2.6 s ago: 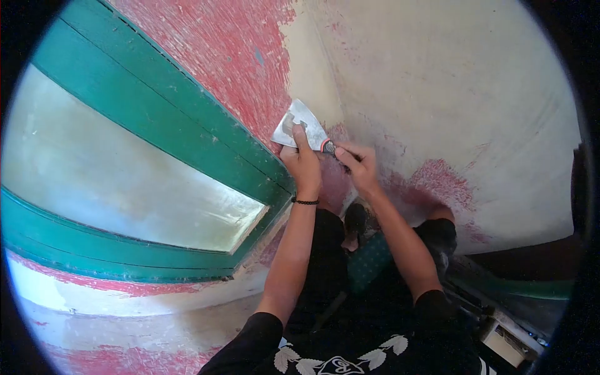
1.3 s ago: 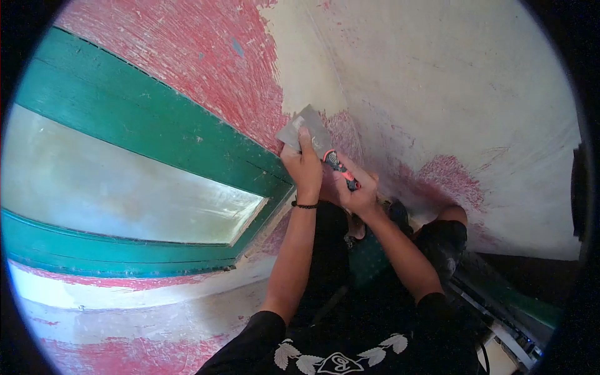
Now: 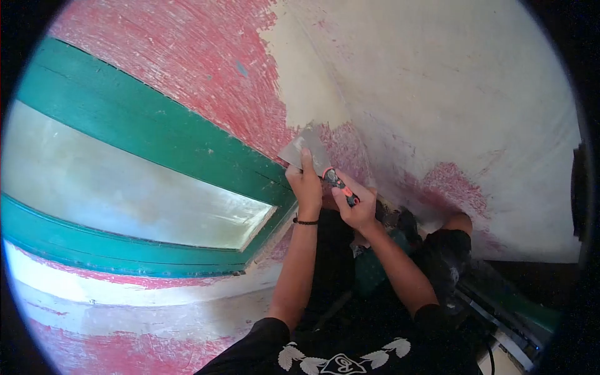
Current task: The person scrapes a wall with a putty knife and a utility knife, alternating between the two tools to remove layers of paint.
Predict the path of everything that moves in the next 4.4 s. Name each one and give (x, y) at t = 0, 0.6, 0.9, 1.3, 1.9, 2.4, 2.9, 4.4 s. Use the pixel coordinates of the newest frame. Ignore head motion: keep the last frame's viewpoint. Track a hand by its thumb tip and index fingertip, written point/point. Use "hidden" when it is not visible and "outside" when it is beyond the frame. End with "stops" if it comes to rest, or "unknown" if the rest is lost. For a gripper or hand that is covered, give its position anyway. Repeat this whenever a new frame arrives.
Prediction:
left hand: (304, 149)/(312, 149) (315, 154)/(327, 160) (312, 153)/(322, 163) (310, 149)/(321, 163) (309, 155)/(320, 162) (310, 149)/(321, 155) (310, 155)/(318, 157) (308, 153)/(319, 163)

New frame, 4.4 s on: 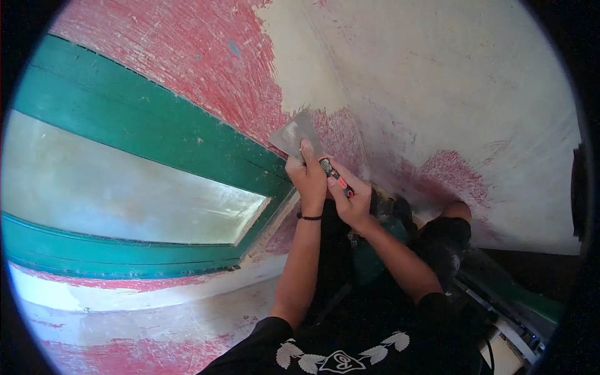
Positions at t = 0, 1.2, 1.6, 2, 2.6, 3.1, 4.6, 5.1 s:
putty knife with black and orange handle: (308, 142) (307, 144) (314, 122) (312, 136) (311, 130) (313, 127) (318, 130) (318, 122)
left hand: (305, 141)/(317, 151) (306, 136)/(313, 150) (312, 115)/(315, 123) (310, 133)/(316, 150) (310, 126)/(320, 141) (312, 122)/(323, 140) (313, 126)/(323, 130) (313, 118)/(323, 131)
right hand: (334, 176)/(334, 159) (335, 178)/(331, 161) (341, 158)/(338, 140) (338, 171)/(335, 153) (340, 164)/(339, 147) (343, 159)/(339, 144) (347, 160)/(343, 147) (346, 155)/(342, 143)

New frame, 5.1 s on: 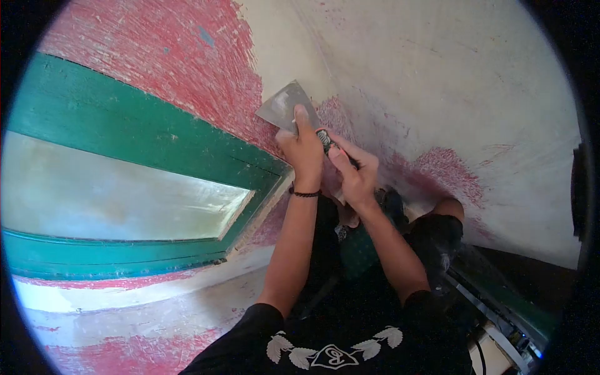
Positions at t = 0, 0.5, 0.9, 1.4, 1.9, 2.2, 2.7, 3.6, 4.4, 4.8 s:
putty knife with black and orange handle: (303, 113) (302, 106) (297, 130) (293, 128) (299, 124) (295, 126) (297, 125) (300, 127) (298, 117) (289, 130)
left hand: (297, 109)/(308, 122) (298, 103)/(311, 125) (296, 125)/(301, 129) (292, 124)/(304, 136) (294, 115)/(307, 129) (290, 119)/(299, 126) (295, 119)/(304, 126) (296, 119)/(301, 124) (294, 113)/(305, 125) (285, 130)/(296, 142)
right hand: (332, 150)/(328, 137) (332, 148)/(328, 135) (327, 165)/(321, 149) (326, 164)/(320, 150) (337, 155)/(330, 142) (325, 161)/(323, 146) (327, 166)/(329, 144) (324, 167)/(326, 146) (329, 157)/(326, 138) (315, 176)/(317, 153)

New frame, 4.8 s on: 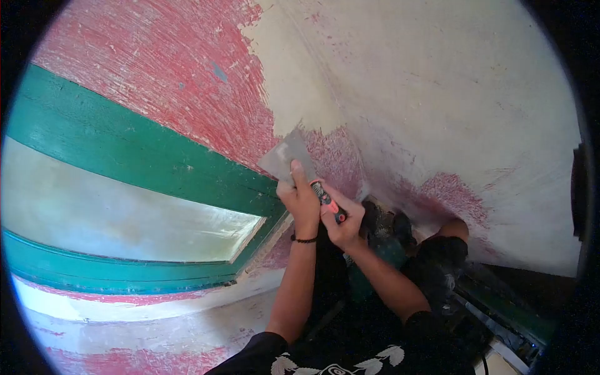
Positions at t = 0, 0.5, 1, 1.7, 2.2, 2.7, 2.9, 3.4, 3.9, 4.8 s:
putty knife with black and orange handle: (299, 162) (302, 147) (299, 149) (286, 170) (309, 150) (296, 169) (299, 167) (306, 136) (305, 166) (313, 139)
left hand: (296, 162)/(306, 173) (300, 143)/(309, 151) (296, 146)/(305, 154) (285, 172)/(287, 168) (306, 146)/(310, 147) (298, 169)/(302, 175) (295, 159)/(305, 165) (308, 132)/(311, 140) (304, 162)/(310, 163) (308, 130)/(311, 133)
right hand: (324, 206)/(326, 184) (331, 191)/(332, 170) (327, 193)/(326, 172) (313, 214)/(310, 196) (333, 189)/(335, 166) (323, 206)/(322, 185) (329, 202)/(328, 181) (333, 178)/(332, 157) (334, 199)/(332, 180) (342, 175)/(341, 155)

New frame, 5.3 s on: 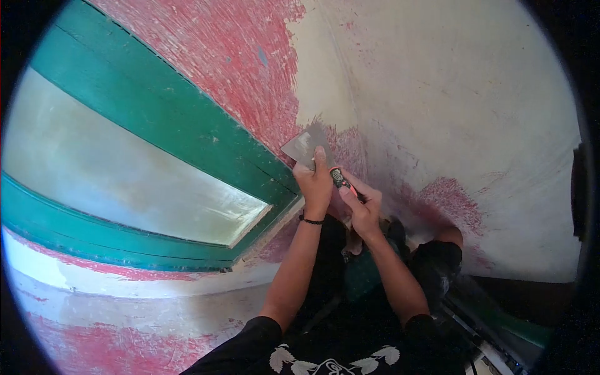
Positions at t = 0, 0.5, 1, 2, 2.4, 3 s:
putty knife with black and orange handle: (319, 153) (331, 122) (313, 156) (327, 135) (318, 151) (329, 130)
left hand: (319, 148)/(324, 154) (331, 114)/(332, 117) (313, 151)/(317, 158) (328, 127)/(333, 134) (318, 145)/(323, 154) (328, 124)/(330, 126)
right hand: (342, 189)/(343, 171) (353, 162)/(352, 149) (336, 192)/(334, 177) (351, 172)/(350, 157) (341, 187)/(340, 172) (352, 168)/(351, 151)

